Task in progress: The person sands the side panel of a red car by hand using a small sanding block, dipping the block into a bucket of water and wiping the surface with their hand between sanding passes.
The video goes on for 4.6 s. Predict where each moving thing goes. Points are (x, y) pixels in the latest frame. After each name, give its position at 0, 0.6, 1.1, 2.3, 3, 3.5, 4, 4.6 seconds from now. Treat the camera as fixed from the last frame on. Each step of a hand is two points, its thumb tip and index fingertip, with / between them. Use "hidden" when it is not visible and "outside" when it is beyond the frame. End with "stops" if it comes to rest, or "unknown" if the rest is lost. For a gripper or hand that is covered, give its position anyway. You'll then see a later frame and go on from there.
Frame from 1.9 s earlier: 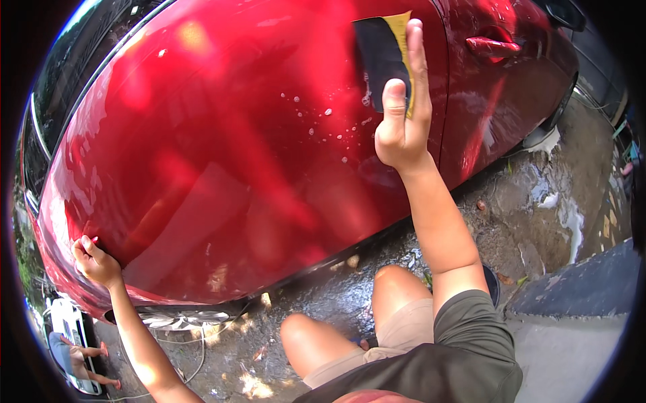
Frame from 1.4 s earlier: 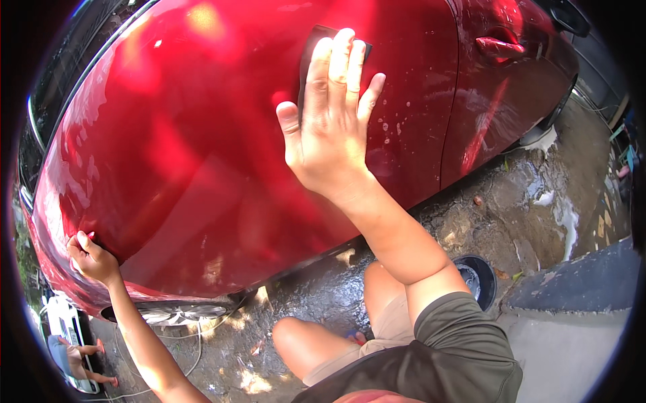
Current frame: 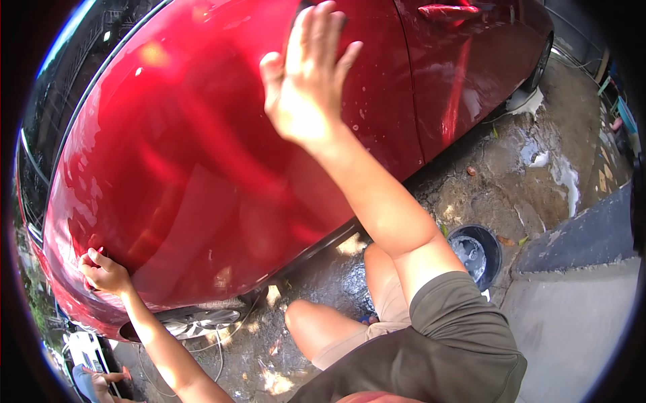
yellow sanding block wrapped in black sandpaper: (315, 30) (467, 248) (456, 261) (367, 157) (327, 195) (358, 173) (374, 144) (397, 103)
left hand: (89, 247)/(87, 252) (407, 74)/(412, 23) (151, 155)/(105, 127) (98, 241)/(96, 245) (74, 257)/(75, 250) (70, 256)/(75, 255) (72, 255)/(70, 249) (71, 248)/(72, 242)
right hand: (272, 59)/(317, 14) (464, 243)/(464, 232) (449, 272)/(456, 257) (351, 156)/(383, 145) (319, 191)/(352, 172) (339, 174)/(368, 159) (365, 123)/(398, 114) (358, 105)/(395, 98)

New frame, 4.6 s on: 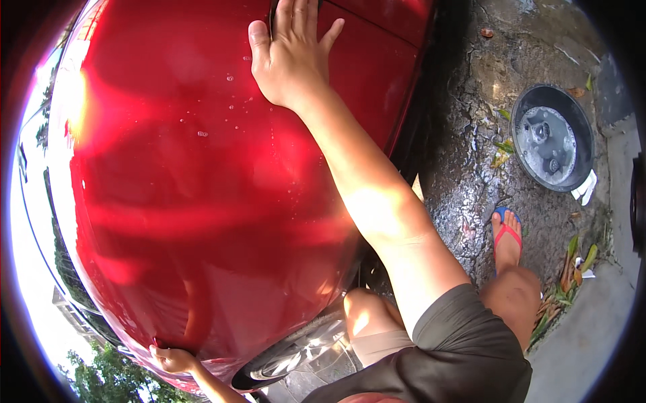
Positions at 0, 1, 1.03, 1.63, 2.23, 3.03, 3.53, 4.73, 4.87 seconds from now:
yellow sanding block wrapped in black sandpaper: (288, 14) (251, 27) (250, 28) (287, 65) (282, 126) (344, 45) (254, 20) (364, 56) (260, 16)
left hand: (151, 349)/(153, 344) (151, 349)/(152, 344) (151, 348)/(153, 343) (151, 351)/(152, 345) (150, 353)/(152, 347) (150, 353)/(151, 343) (150, 352)/(151, 344) (96, 238)/(68, 225) (99, 240)/(73, 228)
right hand: (246, 56)/(286, 12) (203, 135)/(225, 72) (206, 113)/(235, 51) (255, 88)/(288, 37) (257, 147)/(278, 91) (352, 56)/(370, 30) (242, 31)/outside (368, 88)/(349, 50) (290, 50)/(259, 14)

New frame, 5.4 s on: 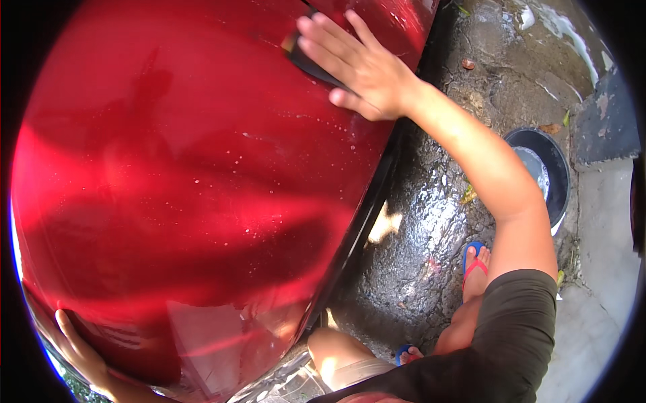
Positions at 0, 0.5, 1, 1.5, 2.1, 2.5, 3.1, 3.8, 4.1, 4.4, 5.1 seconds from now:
yellow sanding block wrapped in black sandpaper: (317, 58) (374, 79) (221, 230) (455, 125) (523, 159) (515, 165) (512, 159) (507, 149) (478, 165) (425, 215) (415, 229)
right hand: (322, 94)/(294, 41) (353, 134)/(346, 82) (245, 138)/(258, 61) (476, 138)/(466, 98) (526, 160)/(528, 149) (514, 170)/(515, 163) outside (513, 147)/(508, 140) (488, 159)/(483, 150) (437, 206)/(430, 202) (424, 223)/(419, 217)

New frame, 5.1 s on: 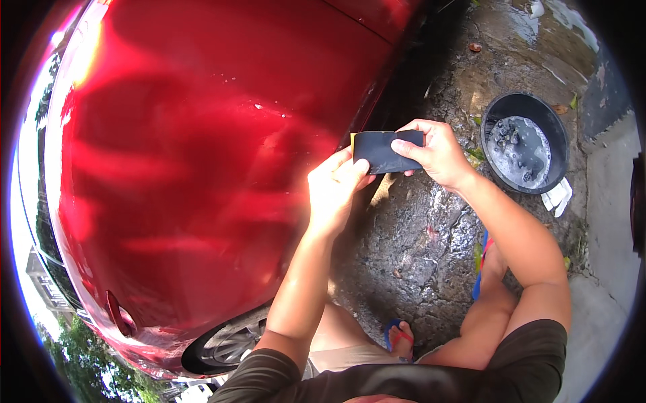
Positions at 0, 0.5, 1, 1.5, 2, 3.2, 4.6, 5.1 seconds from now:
yellow sanding block wrapped in black sandpaper: (388, 152) (386, 170) (416, 146) (439, 138) (446, 149) hidden hidden hidden
left hand: (366, 160)/(363, 148) (288, 121)/(262, 76) (345, 174)/(352, 132) (243, 100)/(240, 46) (367, 136)/(376, 96) (217, 204)/(204, 190) unknown
right hand: (394, 145)/(393, 142) (394, 168)/(370, 140) (418, 146)/(401, 118) (439, 136)/(420, 118) (451, 145)/(434, 127) (486, 143)/(487, 123) (508, 141)/(503, 126) (512, 142)/(506, 125)

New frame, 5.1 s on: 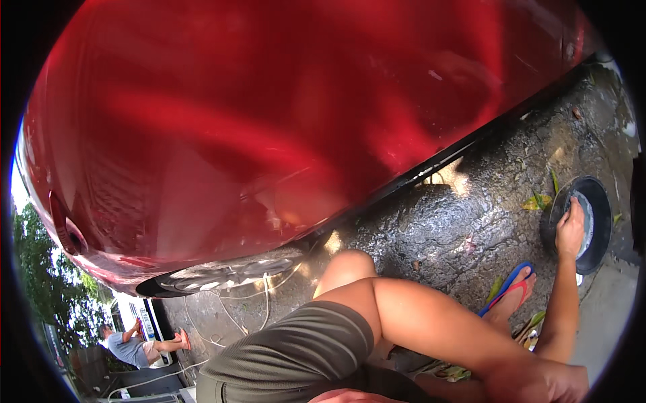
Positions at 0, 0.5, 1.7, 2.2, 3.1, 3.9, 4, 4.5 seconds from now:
red rear car door: (252, 86) (252, 86) (261, 74) (244, 84) (240, 75) (240, 68) (245, 64) (251, 68)
right hand: (570, 212)/(573, 196) (559, 204)/(563, 193) (560, 197)/(560, 193) (550, 215)/(550, 204) (592, 127)/(591, 117) unknown

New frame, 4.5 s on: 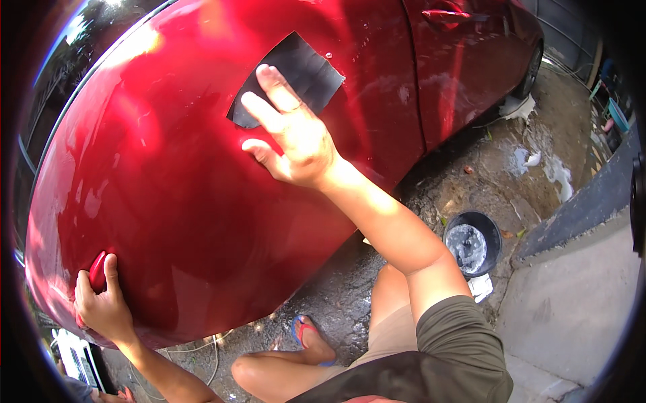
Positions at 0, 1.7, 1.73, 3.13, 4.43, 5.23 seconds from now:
yellow sanding block wrapped in black sandpaper: (288, 83) hidden hidden (315, 242) (456, 113) (325, 28)
red rear car door: (232, 161) (231, 116) (231, 109) (258, 134) stops
left hand: (108, 259)/(92, 278) (129, 198)/(110, 234) (128, 195)/(110, 231) (322, 258)/(300, 252) (219, 102)/(166, 70) (223, 103)/(168, 73)
right hand: (249, 143)/(245, 99) (437, 216)/(441, 211) (436, 216)/(440, 211) (340, 247)/(341, 237) (452, 109)/(457, 98) (301, 51)/(314, 17)

